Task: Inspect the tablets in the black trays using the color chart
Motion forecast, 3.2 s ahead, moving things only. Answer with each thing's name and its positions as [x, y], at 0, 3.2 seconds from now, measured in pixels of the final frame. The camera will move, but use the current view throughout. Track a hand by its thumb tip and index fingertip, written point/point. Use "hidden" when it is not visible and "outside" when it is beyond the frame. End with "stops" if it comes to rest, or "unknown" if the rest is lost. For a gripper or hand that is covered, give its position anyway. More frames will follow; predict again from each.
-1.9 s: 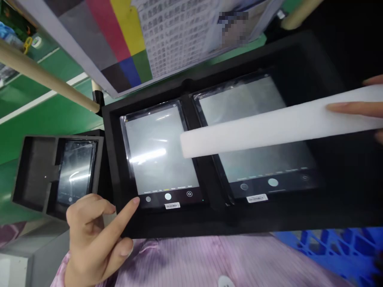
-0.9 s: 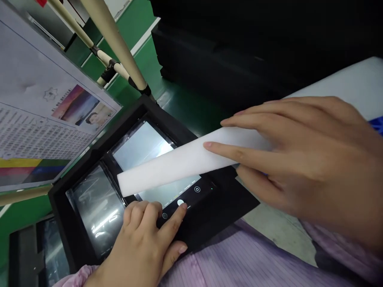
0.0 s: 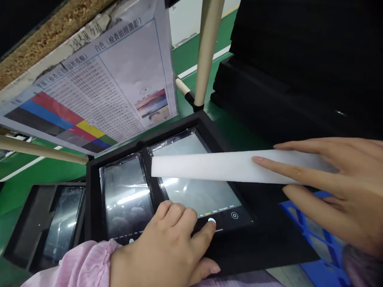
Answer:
left hand: [220, 270]/[215, 222] [132, 278]/[138, 243]
right hand: [281, 175]/[257, 162] [263, 238]/[239, 223]

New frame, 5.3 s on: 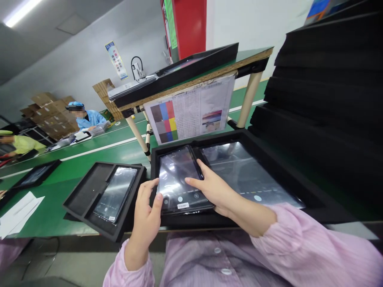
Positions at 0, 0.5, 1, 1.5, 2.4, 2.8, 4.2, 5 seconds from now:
black tablet: [180, 180] [189, 160] [196, 161] [195, 159] [191, 159] [191, 157] [189, 167] [181, 178]
left hand: [159, 191]/[159, 181] [184, 200]/[150, 175] [193, 207]/[154, 181] [191, 206]/[154, 182] [190, 207]/[156, 185] [191, 208]/[155, 185] [154, 161]/[155, 153] [159, 163]/[162, 160]
right hand: [184, 174]/[196, 159] [221, 177]/[213, 160] [232, 167]/[213, 172] [229, 167]/[209, 163] [221, 170]/[207, 167] [220, 170]/[205, 171] [216, 153]/[215, 120] [261, 176]/[272, 177]

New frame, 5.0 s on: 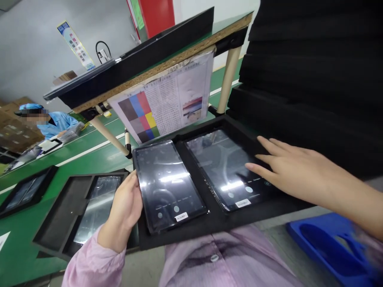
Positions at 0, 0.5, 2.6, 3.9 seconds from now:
black tablet: [229, 167] [229, 167] [181, 165] [181, 163]
left hand: [139, 172]/[142, 167] [137, 188]/[125, 168] [192, 224]/[134, 195] [196, 222]/[133, 205]

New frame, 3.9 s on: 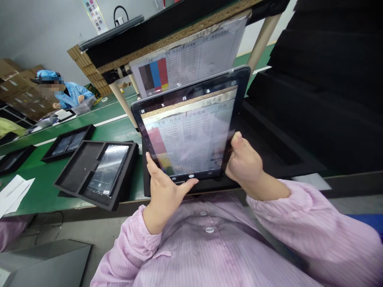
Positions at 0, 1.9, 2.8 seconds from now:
black tablet: [190, 129] [231, 139] [231, 139]
left hand: [194, 178]/[145, 154] [162, 147]/[167, 144] [180, 150]/[185, 146]
right hand: [233, 131]/[219, 145] [252, 106]/[239, 92] [270, 134]/[248, 130]

